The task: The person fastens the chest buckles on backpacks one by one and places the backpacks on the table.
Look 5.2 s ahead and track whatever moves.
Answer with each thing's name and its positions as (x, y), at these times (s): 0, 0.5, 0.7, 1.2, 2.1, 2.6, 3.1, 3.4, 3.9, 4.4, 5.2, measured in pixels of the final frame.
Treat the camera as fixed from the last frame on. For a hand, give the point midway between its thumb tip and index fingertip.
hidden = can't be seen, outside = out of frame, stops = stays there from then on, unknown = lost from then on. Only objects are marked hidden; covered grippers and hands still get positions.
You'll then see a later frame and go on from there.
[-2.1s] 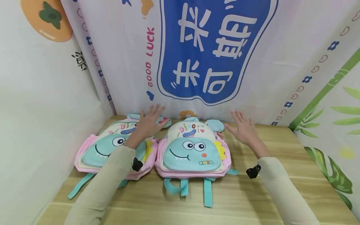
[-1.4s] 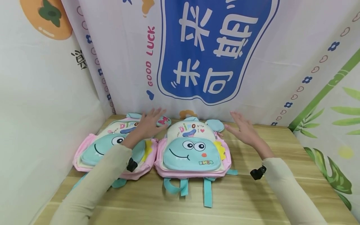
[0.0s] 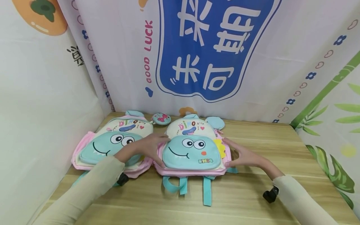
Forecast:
pink and teal dinosaur backpack: (192, 149) (194, 149) (197, 149) (209, 148) (214, 148) (216, 146) (220, 143) (223, 140) (222, 136) (217, 134) (213, 133)
left hand: (163, 152) (166, 152) (170, 152) (182, 151) (187, 151) (187, 151) (191, 152) (195, 151) (198, 152) (199, 152) (200, 154)
right hand: (219, 150) (221, 154) (224, 154) (235, 154) (239, 155) (242, 147) (244, 133) (243, 128) (235, 119) (218, 112) (206, 115)

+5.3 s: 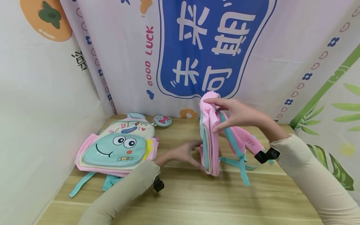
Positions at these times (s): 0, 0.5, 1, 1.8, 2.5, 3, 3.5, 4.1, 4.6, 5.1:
pink and teal dinosaur backpack: (212, 133) (209, 133) (207, 133) (205, 133) (196, 133) (193, 135) (210, 143) (218, 146) (222, 146) (226, 144)
left hand: (199, 153) (191, 121) (194, 112) (188, 117) (174, 121) (168, 125) (179, 139) (185, 150) (191, 155) (195, 154)
right hand: (204, 116) (201, 116) (198, 117) (207, 123) (237, 128) (242, 136) (232, 156) (240, 158) (245, 157) (248, 155)

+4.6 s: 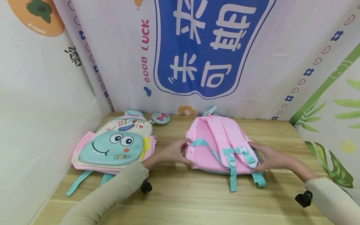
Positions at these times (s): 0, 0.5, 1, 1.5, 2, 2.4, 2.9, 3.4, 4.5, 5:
left hand: (189, 153) (193, 152) (193, 151) (203, 142) (225, 145) (232, 149) (232, 153) (225, 154) (228, 151) (222, 149)

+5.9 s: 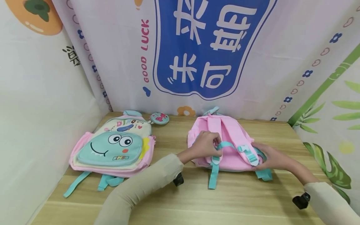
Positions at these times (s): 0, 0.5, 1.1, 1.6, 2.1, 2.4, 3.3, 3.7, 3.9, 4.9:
left hand: (216, 149) (212, 149) (213, 149) (208, 149) (207, 148) (207, 149) (210, 146) (211, 146) (212, 146) (214, 148)
right hand: (247, 156) (247, 156) (247, 156) (248, 155) (246, 150) (240, 147) (237, 149) (232, 148) (229, 148) (224, 149)

